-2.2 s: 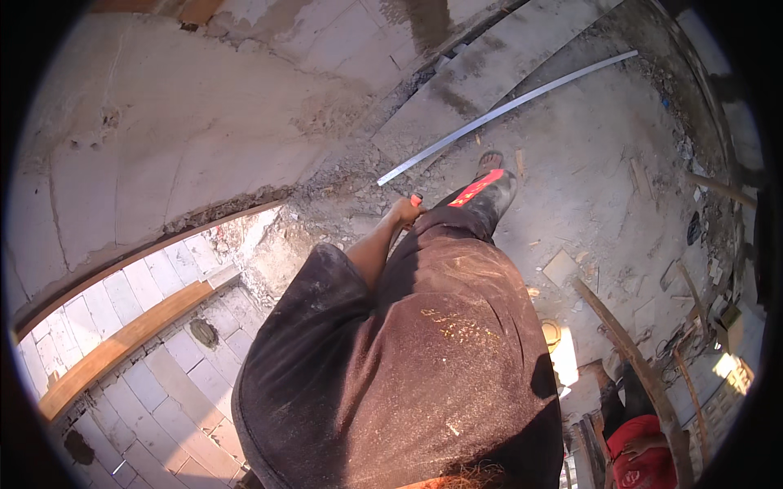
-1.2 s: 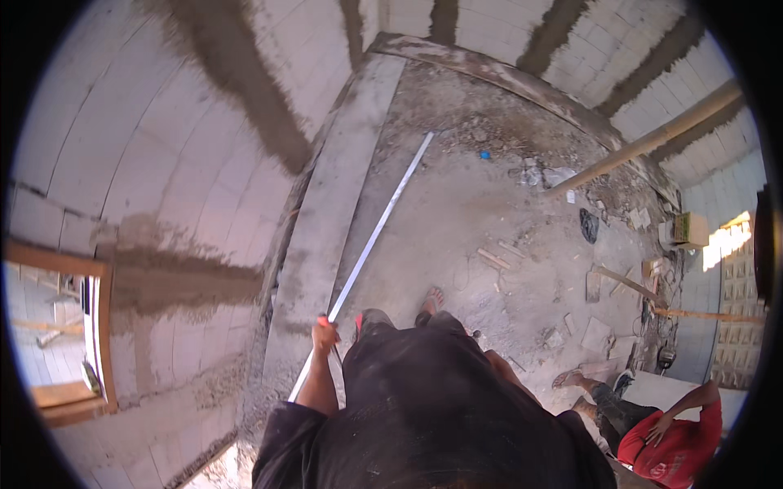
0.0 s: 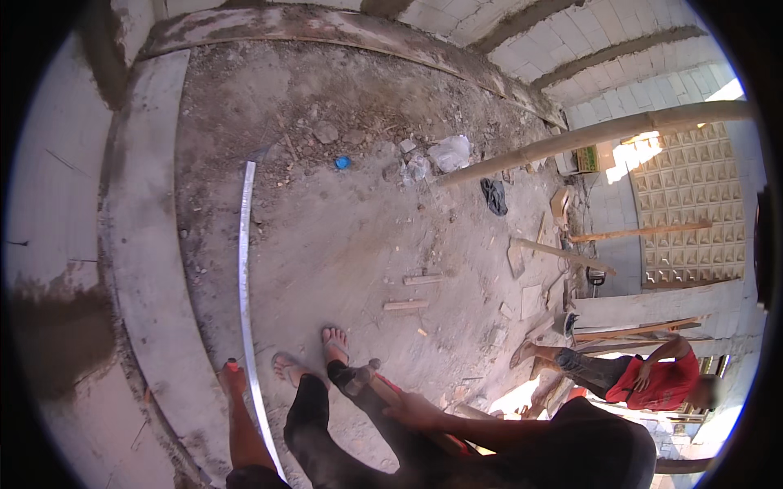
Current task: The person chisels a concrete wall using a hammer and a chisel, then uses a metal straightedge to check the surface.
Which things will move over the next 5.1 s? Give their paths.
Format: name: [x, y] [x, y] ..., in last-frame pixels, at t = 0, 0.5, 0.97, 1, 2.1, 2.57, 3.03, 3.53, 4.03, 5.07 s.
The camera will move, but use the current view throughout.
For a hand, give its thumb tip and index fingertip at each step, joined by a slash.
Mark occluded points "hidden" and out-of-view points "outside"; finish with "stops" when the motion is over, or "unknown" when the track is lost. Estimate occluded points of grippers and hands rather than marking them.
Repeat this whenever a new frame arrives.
long silver metal straightedge: [245, 318] [245, 310] [290, 302] [296, 291] [543, 49] [565, 42] [549, 34] [547, 13] outside outside
wooden-handled hammer: [389, 392] [388, 378] [392, 395] [391, 395] [528, 91] [578, 61] [583, 59] [573, 38] [557, 17] [571, 26]
chisel with orange grip: [232, 368] [248, 348] [288, 378] [291, 380] [474, 12] [425, 15] [424, 17] outside outside outside
left hand: [239, 369]/[235, 367] [254, 350]/[246, 348] [301, 380]/[277, 371] [304, 383]/[278, 372] [503, 29]/[481, 26] [448, 24]/[437, 35] outside/[417, 22] outside outside outside
right hand: [387, 411]/[396, 405] [391, 400]/[398, 392] [371, 402]/[391, 410] [371, 400]/[387, 407] [524, 52]/[512, 62] [588, 45]/[579, 52] [586, 47]/[578, 51] [574, 28]/[569, 29] [566, 16]/[562, 17] [573, 21]/[572, 22]

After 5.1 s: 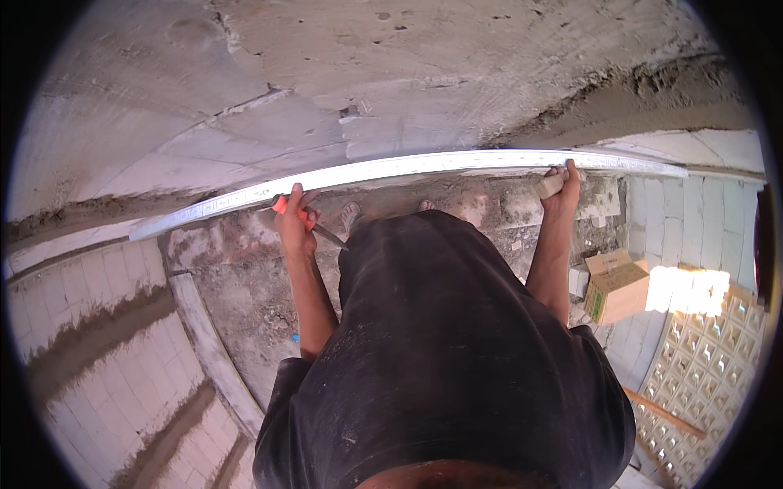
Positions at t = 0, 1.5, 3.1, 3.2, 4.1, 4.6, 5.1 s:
long silver metal straightedge: [410, 165] [426, 148] [451, 148] [451, 147] [426, 193] [422, 179] [406, 178]
wooden-handled hammer: [554, 183] [575, 188] [503, 169] [500, 166] [479, 202] [481, 184] [487, 184]
chisel with orange grip: [306, 220] [253, 227] [265, 215] [267, 213] [312, 231] [333, 216] [336, 209]
left hand: [297, 186]/[295, 190] [223, 191]/[228, 196] [254, 192]/[257, 193] [259, 189]/[263, 191] [303, 210]/[308, 210] [328, 198]/[334, 197] [332, 193]/[334, 193]
right hand: [570, 160]/[566, 162] [599, 162]/[591, 159] [519, 148]/[517, 148] [519, 149]/[516, 150] [489, 190]/[489, 193] [490, 175]/[490, 175] [494, 176]/[495, 175]

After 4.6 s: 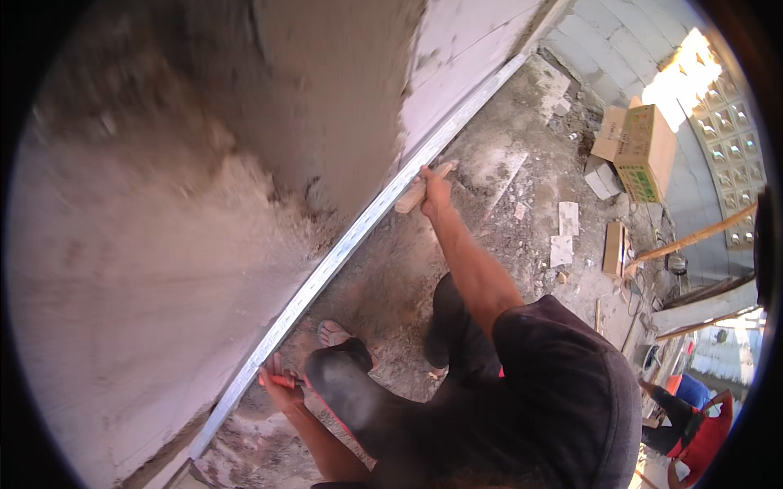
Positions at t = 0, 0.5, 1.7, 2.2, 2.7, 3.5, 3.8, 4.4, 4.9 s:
long silver metal straightedge: [343, 251] [324, 272] [334, 277] [357, 272] [377, 322] [398, 372] [399, 380] [393, 373] [409, 352]
wooden-handled hammer: [423, 187] [431, 180] [419, 195] [463, 194] [491, 198] [531, 247] [539, 271] [531, 245] [491, 292]
chisel with orange grip: [284, 381] [284, 366] [286, 363] [289, 379] [291, 436] [338, 437] [349, 429] [335, 425] [342, 433]
left hand: [257, 368]/[267, 357] [262, 353]/[268, 348] [273, 354]/[278, 347] [269, 378]/[269, 366] [263, 451]/[255, 426] [320, 451]/[305, 419] [330, 438]/[323, 410] [304, 432]/[311, 425] [318, 429]/[325, 429]
right hand: [423, 166]/[424, 166] [428, 163]/[429, 161] [418, 176]/[417, 177] [453, 171]/[453, 173] [487, 173]/[485, 177] [541, 228]/[534, 225] [547, 251]/[541, 248] [535, 217]/[527, 208] [488, 259]/[480, 259]

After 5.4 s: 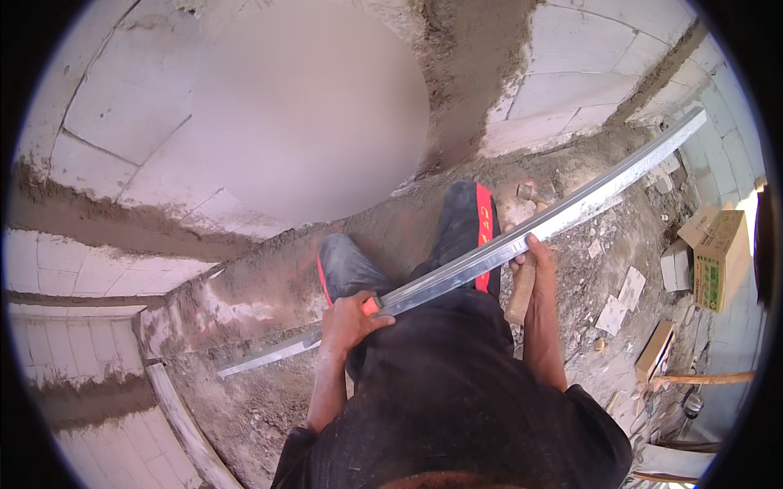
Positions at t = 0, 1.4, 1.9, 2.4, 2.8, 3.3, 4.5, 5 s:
long silver metal straightedge: [471, 264] [308, 370] [298, 414] [306, 442] [293, 340] stops
wooden-handled hammer: [526, 259] [553, 228] [537, 236] [545, 223] hidden hidden [556, 241] [558, 230]
chisel with orange grip: [368, 306] [358, 319] [331, 379] [319, 464] [332, 367] [370, 243] [454, 157] [458, 124]
left hand: [390, 316]/[370, 293] [371, 331]/[352, 323] [366, 383]/[351, 376] [334, 455]/[328, 456] [335, 370]/[333, 369] [383, 240]/[376, 236] [467, 159]/[474, 164] [454, 112]/[475, 121]
right hand: [533, 237]/[516, 232] [556, 198]/[548, 197] [542, 209]/[532, 207] [540, 210]/[543, 196] [506, 209]/[507, 199] [507, 221]/[503, 214] [543, 246]/[544, 238] [547, 242]/[547, 228]

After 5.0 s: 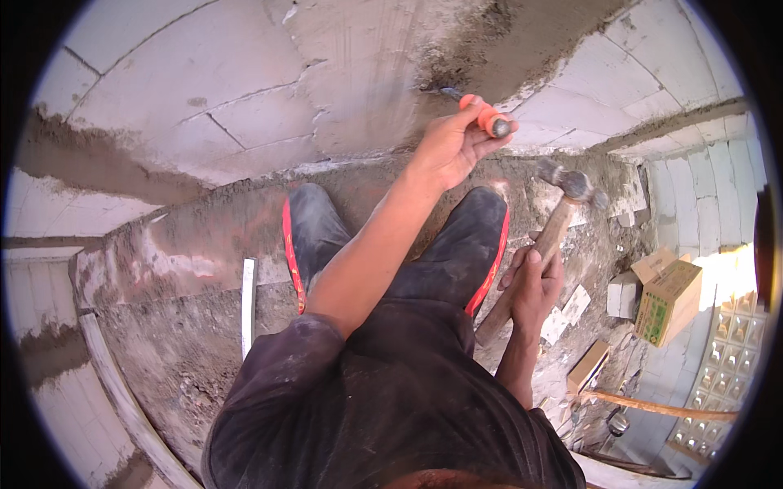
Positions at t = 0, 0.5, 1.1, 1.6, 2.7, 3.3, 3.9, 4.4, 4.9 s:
wooden-handled hammer: [548, 241] [600, 244] [613, 211] [558, 165] [586, 219] [570, 193] [619, 209] [574, 192] [536, 184]
chisel with orange grip: [476, 109] [486, 98] [487, 94] [491, 92] [485, 112] [486, 102] [486, 99] [483, 102] [471, 103]
left hand: [477, 96]/[493, 111] [490, 83]/[504, 101] [489, 84]/[502, 95] [491, 78]/[503, 90] [491, 104]/[504, 117] [486, 93]/[498, 104] [486, 91]/[498, 100] [483, 93]/[494, 100] [470, 97]/[481, 104]
right hand: [536, 250]/[535, 235] [588, 245]/[583, 227] [580, 199]/[582, 183] [554, 174]/[553, 180] [574, 220]/[568, 221] [560, 205]/[559, 201] [591, 199]/[580, 196] [556, 199]/[549, 202] [540, 203]/[533, 204]

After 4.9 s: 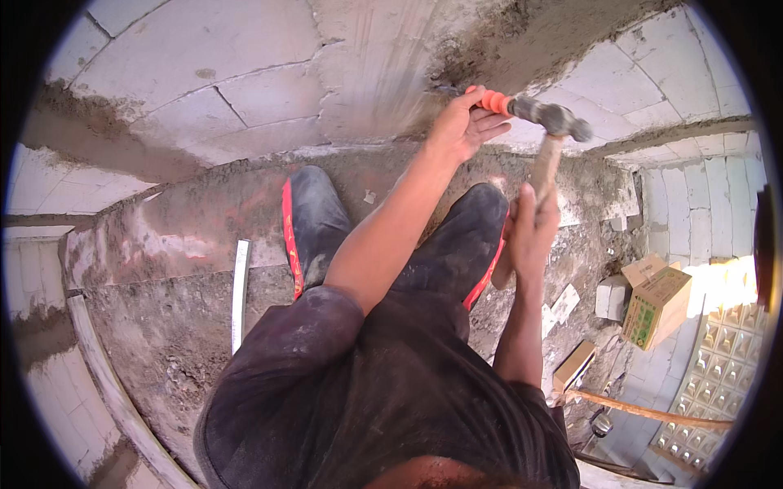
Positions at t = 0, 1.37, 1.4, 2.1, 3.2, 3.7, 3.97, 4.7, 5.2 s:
wooden-handled hammer: [541, 180] [534, 174] [537, 175] [540, 156] [565, 181] [546, 231] [547, 230] [561, 227] [543, 167]
chisel with orange grip: [481, 97] [477, 97] [476, 97] [478, 91] [418, 125] [470, 124] [485, 105] [489, 101] [480, 90]
left hand: [481, 91]/[490, 99] [476, 89]/[487, 97] [475, 90]/[485, 99] [479, 83]/[488, 88] [411, 119]/[425, 123] [466, 120]/[478, 126] [485, 97]/[496, 107] [481, 86]/[500, 98] [469, 78]/[502, 89]
right hand: [544, 198]/[536, 199] [534, 187]/[527, 192] [524, 185]/[518, 191] [527, 165]/[524, 169] [550, 185]/[547, 194] [532, 239]/[529, 242] [533, 240]/[530, 242] [543, 238]/[539, 238] [528, 180]/[529, 179]

